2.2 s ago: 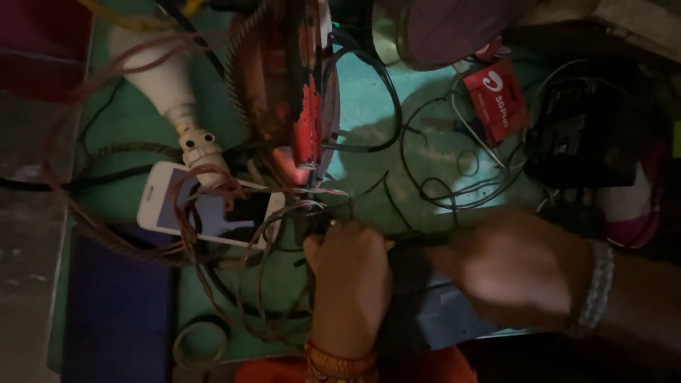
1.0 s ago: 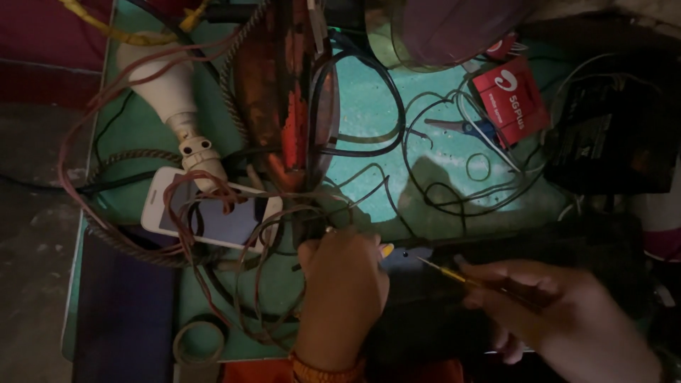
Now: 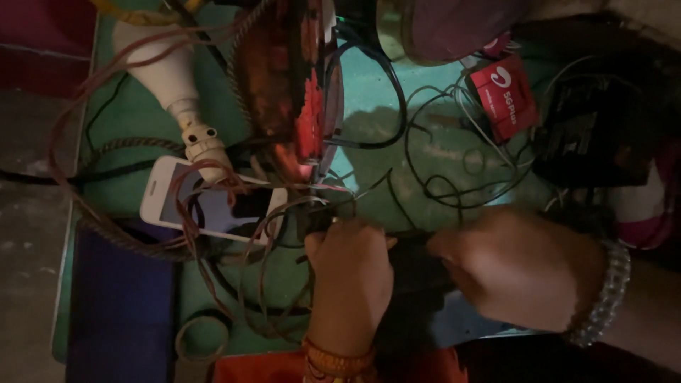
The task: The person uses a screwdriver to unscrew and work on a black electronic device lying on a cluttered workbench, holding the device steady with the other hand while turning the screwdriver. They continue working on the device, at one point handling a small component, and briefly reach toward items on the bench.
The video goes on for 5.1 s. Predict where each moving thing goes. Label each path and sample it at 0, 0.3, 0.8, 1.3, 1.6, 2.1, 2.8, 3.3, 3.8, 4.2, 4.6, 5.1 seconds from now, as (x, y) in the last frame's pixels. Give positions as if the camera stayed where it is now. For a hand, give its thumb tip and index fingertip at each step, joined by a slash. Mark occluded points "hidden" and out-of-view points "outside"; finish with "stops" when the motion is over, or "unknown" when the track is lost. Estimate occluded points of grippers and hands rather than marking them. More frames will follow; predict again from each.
yellow-handled screwdriver: (486, 255) (489, 250) (494, 241) (482, 269) (477, 252) (443, 229) (502, 225) (547, 222) (581, 252) (510, 261) (497, 266) (490, 262)
left hand: (380, 243)/(381, 246) (377, 249)/(378, 252) (377, 252)/(379, 252) (376, 247)/(378, 251) (378, 248)/(383, 245) (376, 243)/(379, 241) (382, 240)/(378, 247) (375, 253)/(378, 256) (375, 255)/(382, 254) (388, 246)/(391, 245) (388, 244)/(391, 243) (385, 243)/(393, 235)
right hand: (460, 275)/(445, 261) (476, 300)/(451, 266) (519, 293)/(493, 253) (492, 279)/(480, 266) (468, 266)/(468, 271) (434, 236)/(431, 247) (455, 289)/(449, 276) (550, 261)/(537, 223) (603, 269)/(601, 269) (514, 260)/(541, 245) (495, 266)/(518, 253) (480, 262)/(501, 250)

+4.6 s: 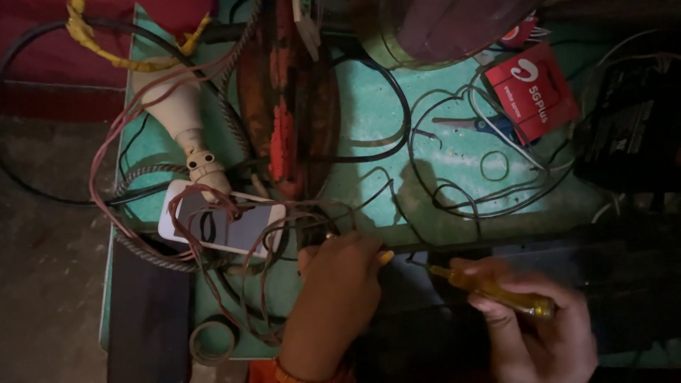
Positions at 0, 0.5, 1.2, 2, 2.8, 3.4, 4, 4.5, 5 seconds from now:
yellow-handled screwdriver: (487, 288) (478, 284) (487, 257) (474, 274) (451, 255) hidden hidden hidden (475, 273)
right hand: (485, 289)/(513, 276) (467, 284)/(489, 271) (494, 264)/(463, 259) (465, 290)/(470, 275) (435, 272)/(451, 293) (448, 272)/(443, 275) (436, 272)/(455, 267) (489, 298)/(455, 268) (461, 287)/(460, 279)

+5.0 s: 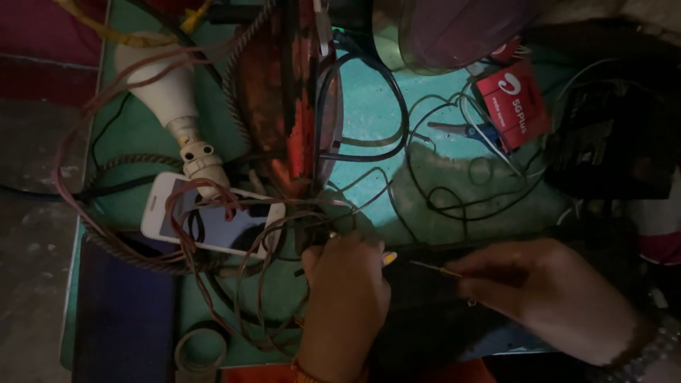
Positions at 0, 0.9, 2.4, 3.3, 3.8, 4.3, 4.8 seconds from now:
yellow-handled screwdriver: (473, 277) (453, 251) (492, 280) (467, 258) (442, 253) (458, 253) (662, 233)
left hand: (377, 276)/(384, 256) (376, 257)/(380, 252) (374, 265)/(379, 262) (375, 262)/(381, 258) (375, 262)/(382, 253) (372, 257)/(380, 245) (424, 234)/(422, 194)
right hand: (461, 291)/(458, 282) (438, 268)/(440, 266) (492, 294)/(480, 270) (462, 256)/(478, 281) (453, 272)/(461, 266) (489, 280)/(471, 259) (649, 274)/(662, 258)

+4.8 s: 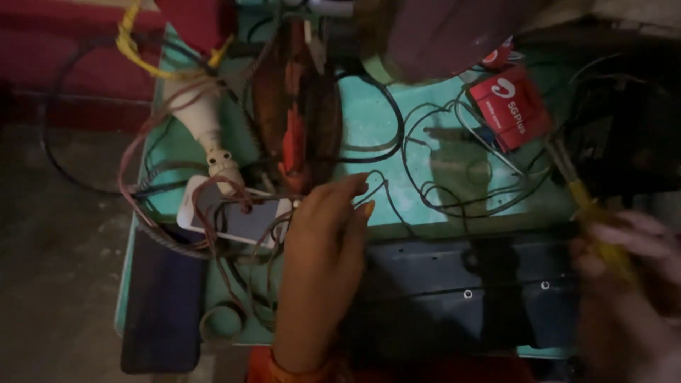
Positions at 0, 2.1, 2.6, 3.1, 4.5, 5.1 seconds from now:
yellow-handled screwdriver: (594, 218) hidden hidden hidden (452, 282) (433, 294)

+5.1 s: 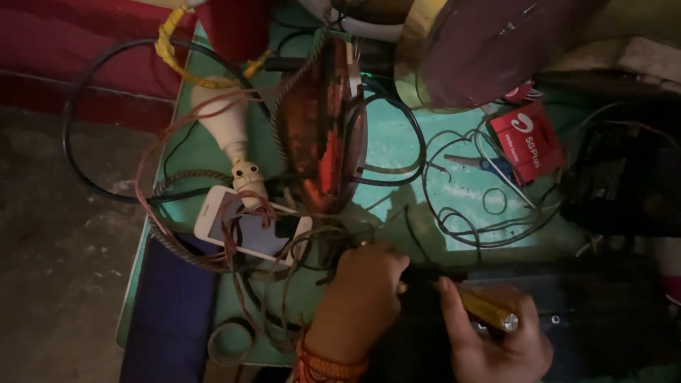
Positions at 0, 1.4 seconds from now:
yellow-handled screwdriver: (476, 305) (470, 281)
left hand: (392, 282)/(404, 268) (422, 278)/(430, 265)
right hand: (446, 285)/(472, 290) (462, 280)/(478, 263)

